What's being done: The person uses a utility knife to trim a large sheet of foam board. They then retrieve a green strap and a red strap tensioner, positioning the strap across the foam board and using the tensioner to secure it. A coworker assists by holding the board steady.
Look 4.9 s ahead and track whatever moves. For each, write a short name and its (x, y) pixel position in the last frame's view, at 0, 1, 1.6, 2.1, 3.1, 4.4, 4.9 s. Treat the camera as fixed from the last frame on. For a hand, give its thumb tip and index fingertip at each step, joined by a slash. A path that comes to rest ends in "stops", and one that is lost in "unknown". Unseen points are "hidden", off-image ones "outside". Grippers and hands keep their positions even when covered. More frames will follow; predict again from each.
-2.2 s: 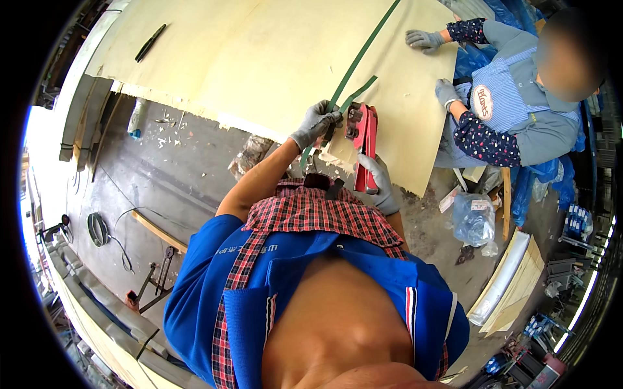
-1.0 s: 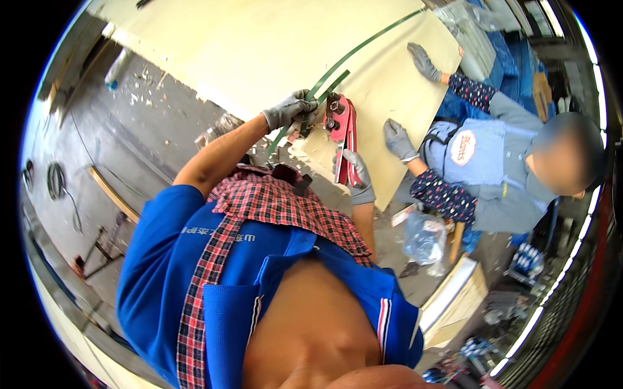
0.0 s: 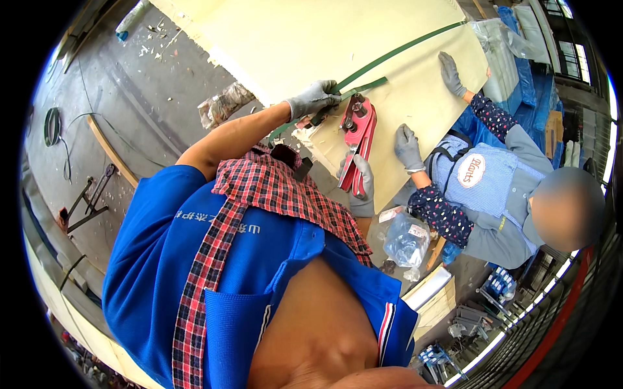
red strap tensioner: (357, 134) (345, 113) (341, 115) (343, 117) (344, 112) stops
green plastic strap: (360, 72) (365, 73) (370, 78) (356, 64) (379, 50) (369, 76) (368, 74)
left hand: (339, 100)/(338, 100) (333, 102)/(333, 98) (329, 109)/(324, 120) (345, 84)/(340, 88) (371, 57)/(366, 68) (348, 87)/(340, 96) (349, 96)/(349, 101)
right hand: (359, 156)/(349, 155) (334, 119)/(335, 117) (347, 119)/(335, 116) (358, 139)/(345, 131) (331, 141)/(358, 133) (383, 118)/(380, 112) (347, 133)/(347, 127)

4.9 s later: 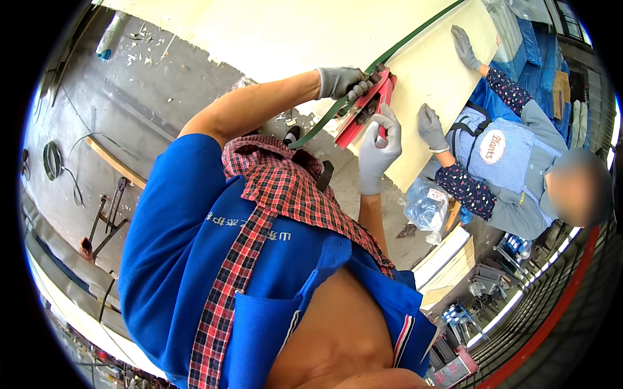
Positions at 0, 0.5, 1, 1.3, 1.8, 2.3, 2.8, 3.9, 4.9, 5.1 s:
red strap tensioner: (369, 101) (374, 93) (377, 91) (379, 92) (384, 93) (386, 90) (385, 86) (368, 110) (374, 107) (371, 101)
green plastic strap: (387, 55) (401, 51) (405, 49) (409, 46) (405, 44) (407, 45) (403, 53) (390, 71) (393, 71) (392, 64)
left hand: (369, 78)/(371, 85) (368, 97)/(361, 98) (366, 125)/(358, 99) (378, 104)/(369, 80) (395, 56)/(385, 55) (395, 60)/(387, 56) (371, 120)/(363, 94) (353, 145)/(343, 136) (362, 143)/(354, 132) (354, 136)/(345, 105)
right hand: (378, 123)/(378, 117) (376, 111)/(378, 107) (464, 55)/(452, 54) (427, 90)/(413, 95) (386, 111)/(377, 112) (387, 101)/(378, 102) (447, 71)/(431, 76) (404, 123)/(393, 127) (463, 62)/(452, 65) (458, 70)/(445, 72)

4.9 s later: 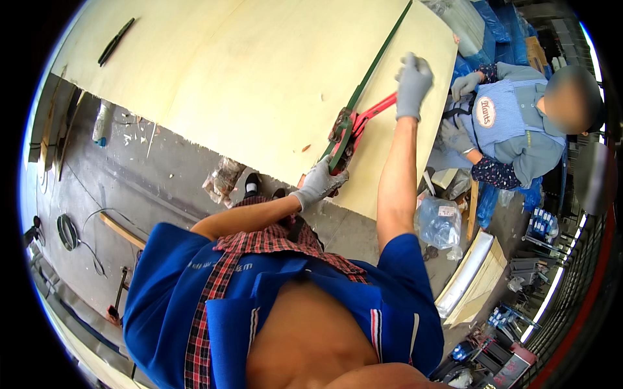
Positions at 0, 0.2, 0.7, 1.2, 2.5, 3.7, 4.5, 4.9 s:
red strap tensioner: (348, 135) (343, 130) (347, 128) (345, 137) (347, 124) (377, 118) (398, 101) (374, 114)
green plastic strap: (356, 95) (353, 88) (356, 84) (349, 100) (358, 76) hidden hidden hidden
left hand: (350, 173)/(340, 165) (340, 169)/(324, 142) (343, 169)/(335, 126) (342, 169)/(338, 123) (343, 152)/(339, 113) unknown
right hand: (411, 57)/(403, 65) (409, 67)/(398, 75) (418, 56)/(408, 68) (369, 132)/(364, 138) (389, 101)/(381, 107) (374, 122)/(371, 124) (381, 83)/(381, 88) (370, 127)/(364, 129)

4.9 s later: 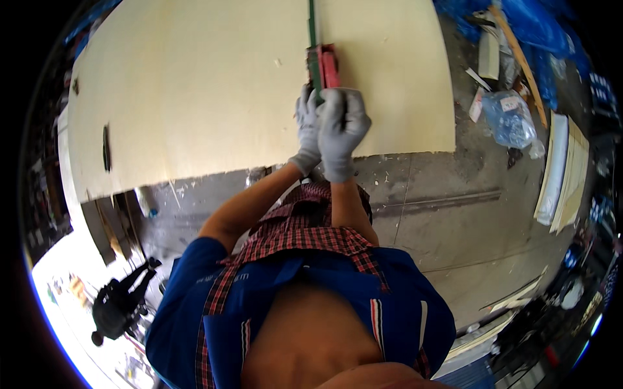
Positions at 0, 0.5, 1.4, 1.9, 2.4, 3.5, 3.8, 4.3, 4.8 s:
red strap tensioner: (326, 74) (324, 75) (322, 72) (325, 71) (325, 65) (325, 85) stops
green plastic strap: hidden (304, 27) (304, 26) (313, 24) (315, 25) (313, 14) (312, 13) (311, 23) (311, 23)
right hand: (331, 91)/(326, 98) (355, 95)/(342, 99) (355, 64)/(339, 80) (345, 98)/(334, 102) (321, 69)/(321, 78) (336, 42)/(343, 42) (336, 46)/(337, 49) (393, 48)/(398, 47) (410, 57)/(431, 49)

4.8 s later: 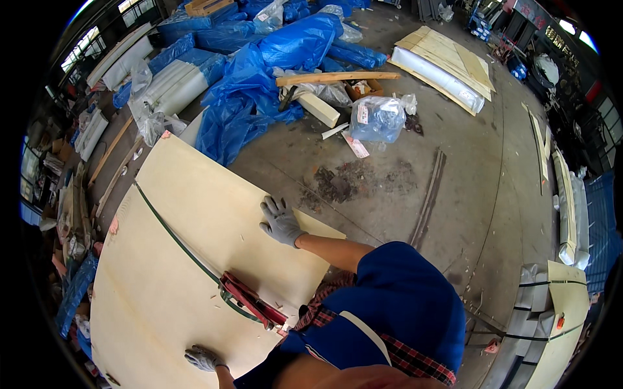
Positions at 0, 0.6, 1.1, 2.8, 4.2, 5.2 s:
left hand: (193, 346)/(185, 352) (193, 356)/(195, 368) (193, 352)/(193, 367) (214, 360)/(201, 366) unknown

